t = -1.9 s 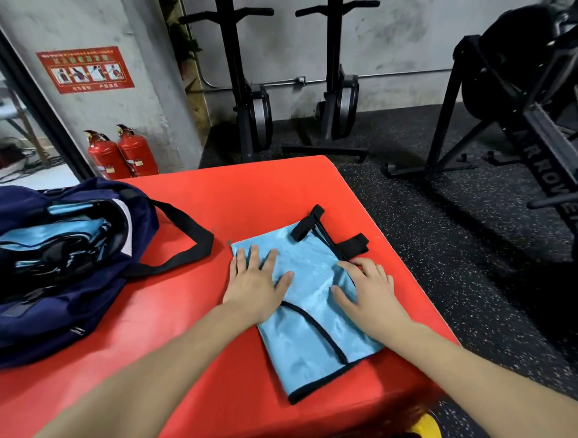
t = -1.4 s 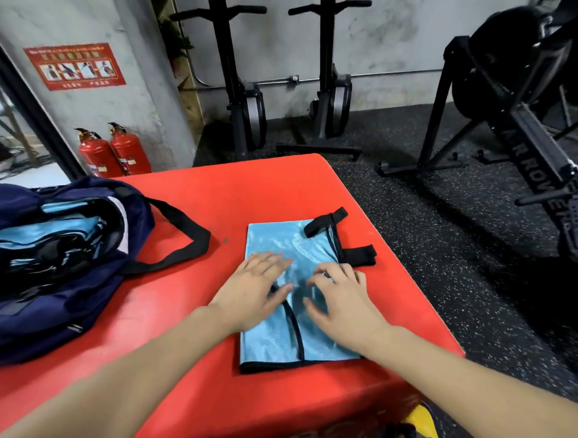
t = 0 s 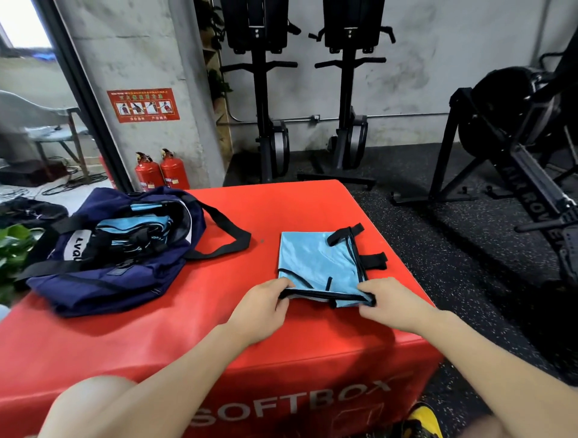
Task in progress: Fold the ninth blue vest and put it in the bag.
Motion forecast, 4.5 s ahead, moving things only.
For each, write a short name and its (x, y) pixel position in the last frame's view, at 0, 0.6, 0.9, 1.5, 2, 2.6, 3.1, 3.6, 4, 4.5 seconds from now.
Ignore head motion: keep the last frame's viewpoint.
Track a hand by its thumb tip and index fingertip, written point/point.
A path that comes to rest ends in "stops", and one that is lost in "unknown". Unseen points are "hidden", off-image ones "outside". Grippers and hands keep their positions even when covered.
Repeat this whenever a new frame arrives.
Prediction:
light blue vest with black straps: (321, 269) (334, 288) (331, 294) (330, 294) (329, 295) (327, 281) (325, 283) (323, 274) (327, 270) (331, 262)
left hand: (285, 298)/(293, 292) (288, 273)/(301, 259) (289, 280)/(293, 263) (291, 281)/(296, 267) (291, 281)/(296, 270) (285, 257)/(290, 247) (280, 260)/(285, 245) (288, 272)/(291, 270) (306, 299)/(304, 293) (308, 289)/(312, 286)
right hand: (363, 309)/(374, 307) (363, 273)/(364, 276) (353, 267)/(350, 262) (353, 248)/(367, 268) (346, 283)/(345, 266) (339, 259)/(347, 255) (341, 256)/(346, 242) (326, 282)/(341, 277) (326, 297)/(329, 287) (327, 290)/(330, 289)

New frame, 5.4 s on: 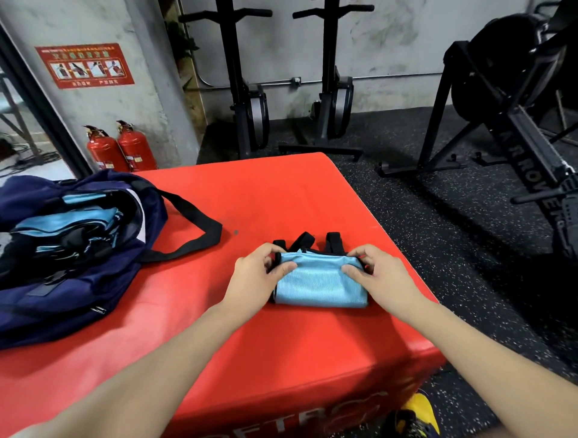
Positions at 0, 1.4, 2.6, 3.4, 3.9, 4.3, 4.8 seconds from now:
light blue vest with black straps: (321, 278) (307, 278) (159, 270) (66, 212) (66, 211) (46, 202) (46, 202)
navy duffel bag: (68, 255) (68, 255) (68, 255) (68, 255) (56, 264) (35, 255) (3, 252)
left hand: (294, 263)/(286, 258) (309, 285)/(312, 287) (140, 290)/(141, 255) (49, 224)/(56, 229) (42, 221)/(28, 208) (5, 222)/outside outside
right hand: (343, 271)/(347, 262) (322, 286)/(337, 271) (186, 269)/(191, 255) (92, 213)/(104, 218) (73, 214)/(127, 187) (39, 207)/(105, 168) (20, 180)/(105, 154)

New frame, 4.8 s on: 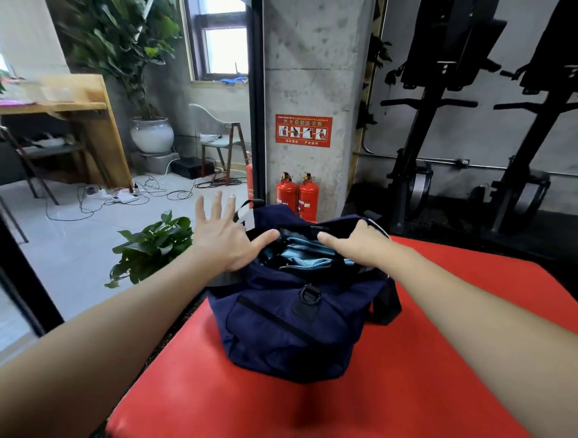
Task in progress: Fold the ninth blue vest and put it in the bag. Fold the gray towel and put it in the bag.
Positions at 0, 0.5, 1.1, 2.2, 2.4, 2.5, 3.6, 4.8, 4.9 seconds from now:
gray towel with plaid stripe: hidden hidden hidden outside outside outside hidden (523, 435) (514, 432)
navy duffel bag: (298, 294) (299, 298) (326, 305) stops
left hand: (278, 231)/(241, 223) (317, 264)/(278, 250) outside unknown
right hand: (318, 235)/(363, 223) (340, 287)/(359, 259) outside unknown

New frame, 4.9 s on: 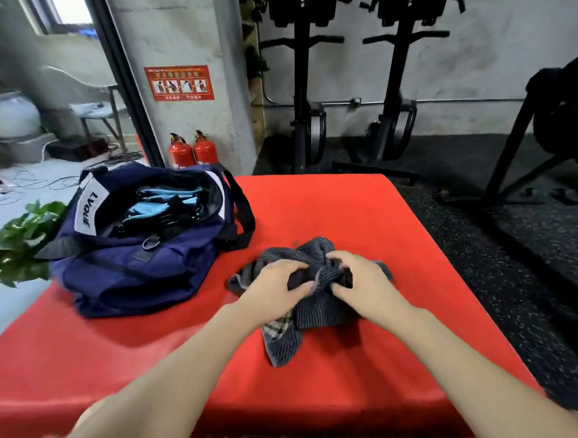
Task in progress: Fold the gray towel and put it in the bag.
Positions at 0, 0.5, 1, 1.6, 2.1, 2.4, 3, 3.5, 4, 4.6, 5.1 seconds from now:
gray towel with plaid stripe: (309, 291) (311, 287) (317, 285) (314, 282) (307, 271) (305, 256) (357, 144) hidden hidden (346, 156) (322, 242)
left hand: (313, 286)/(308, 268) (326, 262)/(323, 262) (295, 249)/(294, 239) (314, 249)/(305, 235) (284, 207)/(285, 202) (239, 164)/(250, 151) unknown
right hand: (332, 291)/(326, 263) (330, 278)/(328, 247) (346, 260)/(349, 254) (333, 257)/(333, 253) (337, 263)/(342, 260) (372, 232)/(375, 224) outside unknown

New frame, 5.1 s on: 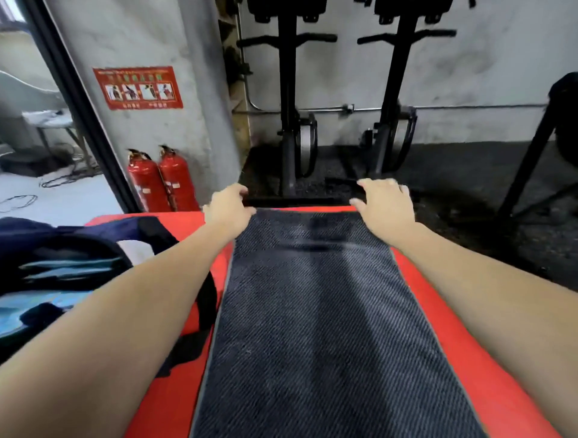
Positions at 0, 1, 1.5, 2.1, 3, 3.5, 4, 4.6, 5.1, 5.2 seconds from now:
gray towel with plaid stripe: (321, 325) outside outside outside outside outside outside outside outside outside
left hand: (253, 211)/(249, 196) outside outside outside unknown
right hand: (353, 200)/(361, 189) outside outside outside unknown

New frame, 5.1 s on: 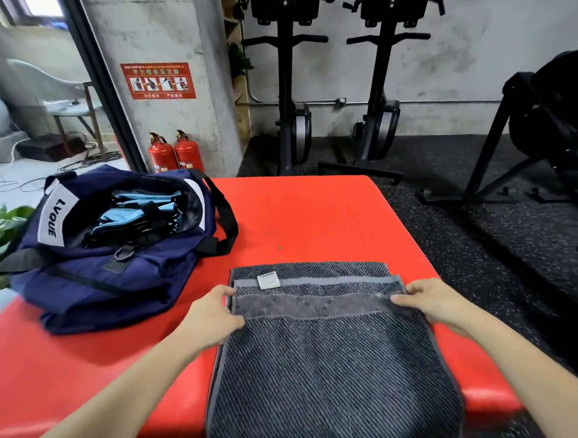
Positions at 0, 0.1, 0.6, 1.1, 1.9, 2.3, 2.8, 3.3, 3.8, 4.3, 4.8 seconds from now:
gray towel with plaid stripe: (330, 352) (330, 353) (329, 342) (329, 342) (330, 348) (339, 362) (324, 349) (330, 292) (352, 264) (334, 267) (323, 295)
left hand: (240, 321)/(237, 294) (250, 300)/(234, 285) (282, 288)/(278, 275) (279, 283)/(275, 281) (271, 277)/(262, 276) (255, 295)/(250, 275) (193, 198)/(173, 176) outside unknown
right hand: (391, 299)/(408, 308) (387, 289)/(405, 302) (333, 288)/(338, 274) (328, 287)/(334, 278) (343, 276)/(354, 276) (375, 260)/(390, 256) (477, 234)/(485, 221) outside unknown

